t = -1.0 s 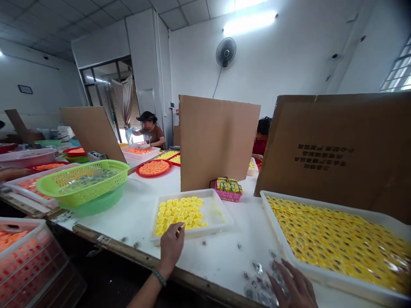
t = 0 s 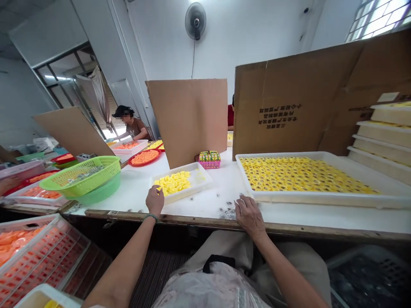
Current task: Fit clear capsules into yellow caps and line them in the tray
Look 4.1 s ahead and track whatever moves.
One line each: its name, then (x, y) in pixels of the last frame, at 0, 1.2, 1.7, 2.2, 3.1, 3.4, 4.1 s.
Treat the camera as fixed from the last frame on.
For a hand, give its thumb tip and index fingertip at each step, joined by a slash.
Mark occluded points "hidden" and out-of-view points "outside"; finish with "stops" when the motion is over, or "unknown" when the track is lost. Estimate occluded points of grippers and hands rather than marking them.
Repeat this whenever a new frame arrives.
yellow plastic cap: hidden (191, 184) (193, 185) (197, 183) (197, 173) (197, 172) (210, 189)
clear round capsule: hidden (204, 197) (206, 200) (209, 201) (209, 197) (210, 184) (218, 183)
small white stick tool: (159, 188) (200, 187) hidden hidden hidden hidden hidden
left hand: (162, 189)/(160, 187) (199, 188)/(200, 187) (192, 185)/(193, 185) (194, 184)/(197, 183) (195, 170)/(197, 171) (197, 170)/(198, 170) (212, 185)/(213, 186)
right hand: (237, 203)/(236, 201) (217, 196)/(214, 192) (205, 202)/(206, 201) (208, 203)/(207, 199) (211, 199)/(207, 198) (209, 185)/(210, 184) (218, 182)/(219, 180)

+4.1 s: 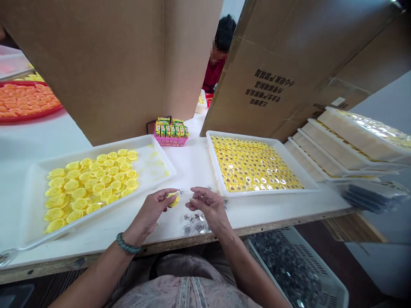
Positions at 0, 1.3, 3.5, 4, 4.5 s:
yellow plastic cap: (173, 201) (180, 202) (273, 146) hidden hidden
clear round capsule: (191, 201) (181, 201) hidden hidden hidden
right hand: (192, 200)/(192, 192) (182, 199)/(182, 199) (270, 144)/(269, 150) unknown

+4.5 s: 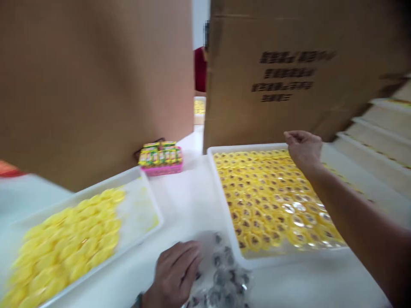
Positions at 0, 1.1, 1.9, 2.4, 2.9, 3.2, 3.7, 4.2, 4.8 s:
yellow plastic cap: (118, 195) (118, 194) (88, 225) (123, 274) (132, 283) (135, 283) (137, 288) (152, 280) (152, 282)
clear round capsule: hidden hidden hidden hidden (141, 301) outside outside (151, 292) (144, 293)
left hand: (195, 262)/(200, 251) (47, 246)/(61, 238) (63, 232)/(73, 220) (108, 282)/(112, 273) (115, 288)/(123, 275) (119, 287)/(134, 269) (121, 296)/(131, 277) (134, 291)/(151, 263) (139, 300)/(152, 274)
right hand: (282, 133)/(282, 136) (111, 202)/(111, 195) (122, 234)/(117, 232) (172, 280)/(164, 277) (140, 305)/(144, 280) outside/(141, 289) outside/(147, 299) (146, 307)/(155, 280) (143, 306)/(149, 289)

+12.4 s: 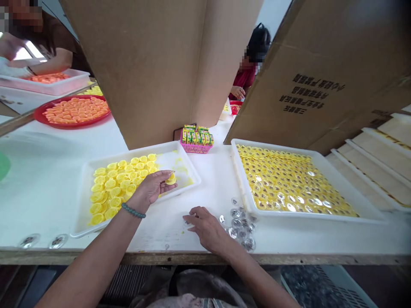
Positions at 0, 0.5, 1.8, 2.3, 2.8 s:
yellow plastic cap: (171, 179) (185, 195) (205, 218) (206, 214) (208, 214)
clear round capsule: (187, 222) (201, 226) (215, 216) (219, 216) (210, 213)
left hand: (172, 174)/(172, 172) (185, 193)/(184, 188) (206, 214)/(207, 207) (205, 211)/(206, 204) (213, 219)/(210, 205)
right hand: (194, 226)/(184, 218) (201, 230)/(199, 223) (213, 219)/(214, 213) (222, 218)/(222, 211) (212, 215)/(212, 211)

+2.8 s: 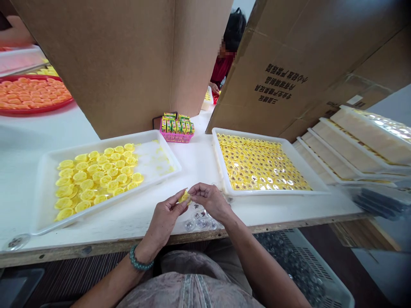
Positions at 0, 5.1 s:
right hand: (189, 197)/(189, 194) (280, 139)/(276, 137)

